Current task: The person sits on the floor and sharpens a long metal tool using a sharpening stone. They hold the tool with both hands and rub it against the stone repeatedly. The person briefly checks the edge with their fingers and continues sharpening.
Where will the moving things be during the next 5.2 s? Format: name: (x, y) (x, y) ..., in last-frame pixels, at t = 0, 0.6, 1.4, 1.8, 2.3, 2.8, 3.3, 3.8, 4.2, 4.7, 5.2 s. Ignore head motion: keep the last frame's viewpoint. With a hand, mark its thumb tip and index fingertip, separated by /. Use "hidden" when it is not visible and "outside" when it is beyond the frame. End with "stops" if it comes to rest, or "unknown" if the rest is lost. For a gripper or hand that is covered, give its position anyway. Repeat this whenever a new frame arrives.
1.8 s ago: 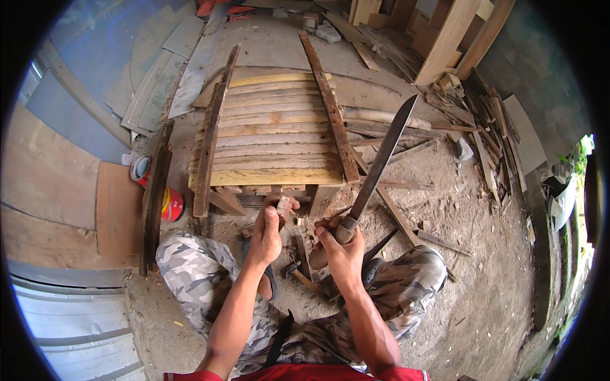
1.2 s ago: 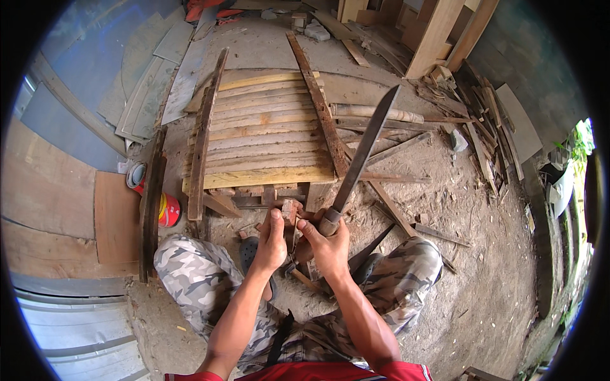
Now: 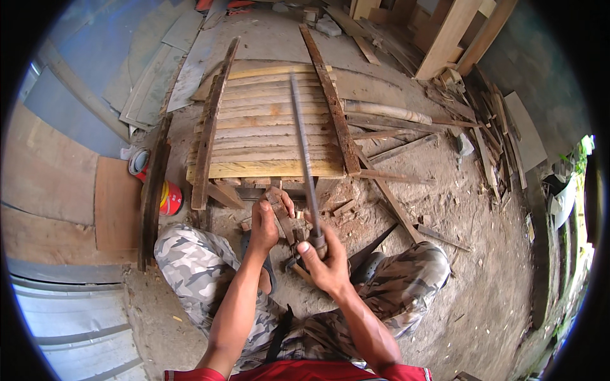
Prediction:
long machete with wooden handle: (307, 171) (291, 174) (298, 175) (298, 180) (305, 173) (291, 183) (298, 175) (281, 179) (281, 186) (293, 177) (289, 193)
short brown wooden stick: (281, 211) (294, 211) (298, 213) (299, 210) (305, 220) (294, 220) (301, 221) (291, 222) (290, 222) (297, 224) (294, 227)
left hand: (261, 204)/(288, 205) (284, 211)/(300, 200) (286, 216)/(305, 212) (277, 208)/(302, 214) (289, 208)/(301, 212) (280, 208)/(295, 223) (283, 202)/(295, 221) (278, 204)/(291, 217) (276, 204)/(287, 220) (284, 204)/(293, 221) (285, 205)/(293, 221)
right hand: (298, 245)/(309, 220) (295, 254)/(304, 219) (301, 252)/(311, 219) (303, 252)/(310, 221) (306, 260)/(314, 226) (297, 259)/(304, 228) (304, 261)/(311, 226) (296, 268)/(305, 229) (296, 264)/(305, 227) (304, 269)/(312, 232) (300, 272)/(313, 233)

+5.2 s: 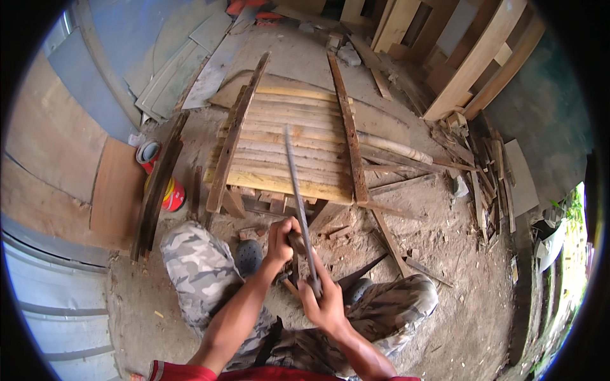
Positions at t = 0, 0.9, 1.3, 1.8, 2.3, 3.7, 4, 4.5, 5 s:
long machete with wooden handle: (300, 211) (301, 207) (311, 208) (303, 213) (312, 214) (305, 240) (306, 241) (300, 240) (293, 241)
short brown wooden stick: (296, 243) (297, 239) (301, 242) (295, 241) (280, 247) (296, 262) (297, 263) (294, 264) (290, 260)
left hand: (292, 222)/(295, 237) (284, 220)/(291, 234) (287, 220)/(293, 235) (284, 224)/(291, 238) (277, 228)/(287, 243) (296, 244)/(296, 255) (296, 244)/(295, 254) (293, 244)/(294, 254) (289, 246)/(294, 254)
right hand: (300, 284)/(316, 250) (304, 280)/(318, 248) (307, 283)/(322, 250) (303, 279)/(313, 252) (305, 280)/(314, 255) (310, 311)/(314, 275) (312, 310)/(314, 277) (310, 311)/(313, 277) (302, 322)/(308, 280)

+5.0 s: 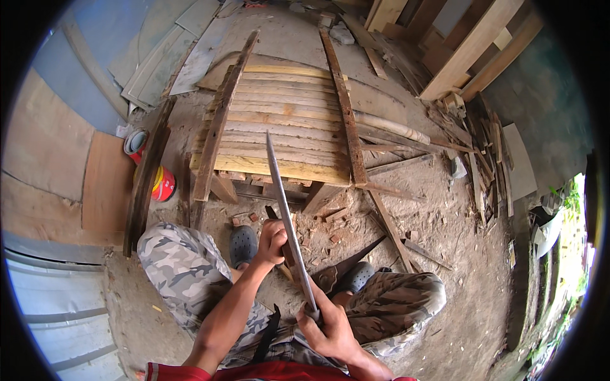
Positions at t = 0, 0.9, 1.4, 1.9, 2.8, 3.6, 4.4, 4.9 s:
long machete with wooden handle: (289, 229) (295, 228) (313, 229) (303, 234) (305, 227) (297, 223) (285, 230) (297, 244)
short brown wooden stick: (286, 248) (290, 251) (300, 255) (295, 256) (296, 254) (293, 251) (277, 243) (282, 243)
left hand: (285, 233)/(291, 241) (287, 230)/(291, 243) (294, 234)/(296, 244) (291, 236)/(293, 246) (289, 233)/(291, 245) (285, 230)/(290, 245) (290, 164)/(286, 145) (346, 188)/(369, 134)
right hand: (302, 317)/(306, 272) (306, 309)/(310, 266) (318, 317)/(320, 276) (313, 313)/(316, 274) (314, 315)/(318, 271) (308, 299)/(307, 267) (298, 289)/(300, 241) (299, 284)/(303, 239)

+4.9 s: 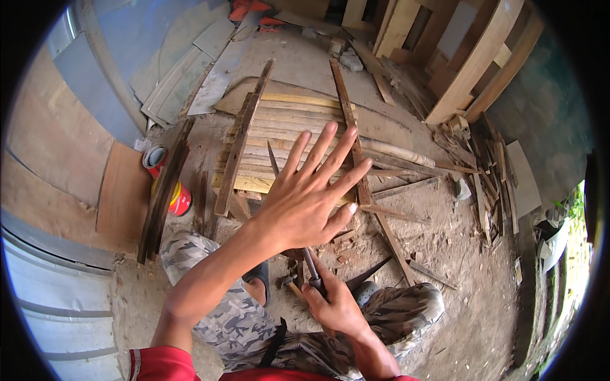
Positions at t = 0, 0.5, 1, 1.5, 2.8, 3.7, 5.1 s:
long machete with wooden handle: (307, 255) (302, 257) (302, 254) (287, 247) (302, 249) (297, 244) (332, 233)
short brown wooden stick: (294, 254) (288, 252) (285, 248) (281, 244) (289, 249) (289, 248) (281, 243)
left hand: (350, 206)/(369, 160) (352, 209)/(376, 161) (358, 203)/(378, 147) unknown
right hand: (308, 291)/(312, 252) (305, 286)/(314, 247) (302, 284)/(316, 245) (286, 283)/(304, 245) (298, 272)/(313, 237) (289, 264)/(309, 230) (312, 278)/(323, 253)

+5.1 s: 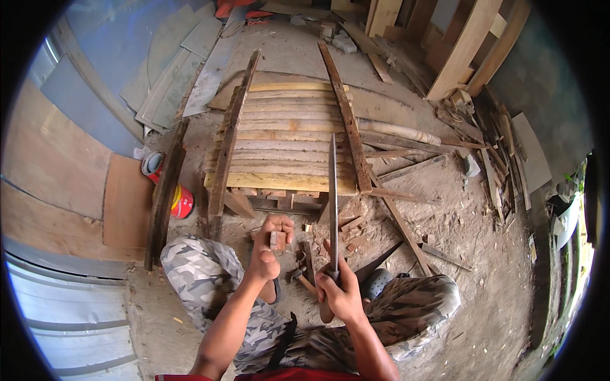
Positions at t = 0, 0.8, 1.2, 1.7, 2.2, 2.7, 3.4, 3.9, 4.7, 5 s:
long machete with wooden handle: (334, 224) (308, 232) (309, 232) (305, 212) (292, 215) (283, 216) (282, 196) (283, 191) (284, 196) (285, 197)
short brown wooden stick: (277, 240) (306, 256) (306, 256) (292, 238) (284, 233) (285, 227) (280, 218) (273, 219) stops
claw hammer with wooden handle: (306, 283) (306, 283) (306, 283) (306, 283) (306, 283) (306, 283) (303, 282) (298, 258) (205, 237) (230, 227)
left hand: (269, 247)/(291, 225) (293, 249)/(309, 257) (293, 248)/(310, 254) (285, 262)/(293, 258) (292, 290)/(279, 256) (277, 274)/(291, 264) (268, 262)/(286, 263) (267, 254)/(284, 259) (273, 245)/(281, 265) (273, 245)/(280, 269)
right hand: (315, 274)/(326, 245) (307, 302)/(315, 271) (309, 300)/(314, 275) (300, 270)/(306, 247) (283, 255)/(297, 229) (325, 235)/(322, 242) (312, 292)/(317, 279) (314, 270)/(323, 259) (342, 231)/(349, 215) (344, 233)/(350, 211)

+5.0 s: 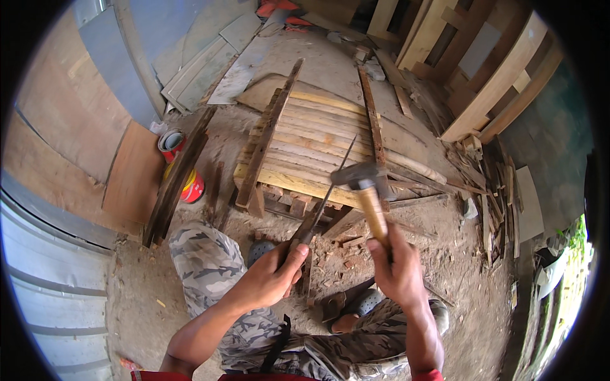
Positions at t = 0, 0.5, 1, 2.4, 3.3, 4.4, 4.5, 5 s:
long machete with wooden handle: (323, 203) (325, 201) (331, 206) (311, 207) (329, 216) (311, 224) (313, 222) (328, 211)
claw hammer with wooden handle: (373, 210) (394, 205) (388, 210) (425, 216) (387, 221) (379, 225) (383, 225) (398, 223)
left hand: (305, 244)/(301, 268) (302, 245)/(305, 260) (304, 249)/(305, 263) (286, 246)/(288, 261) (307, 272)/(295, 264) (289, 289)/(281, 279) (294, 286)/(284, 275) (308, 270)/(303, 240)
right hand: (371, 243)/(377, 225) (371, 242)/(380, 225) (362, 246)/(371, 234) (364, 250)/(372, 233) (312, 235)/(326, 222) (307, 237)/(322, 225) (309, 235)/(325, 224) (327, 231)/(333, 225)

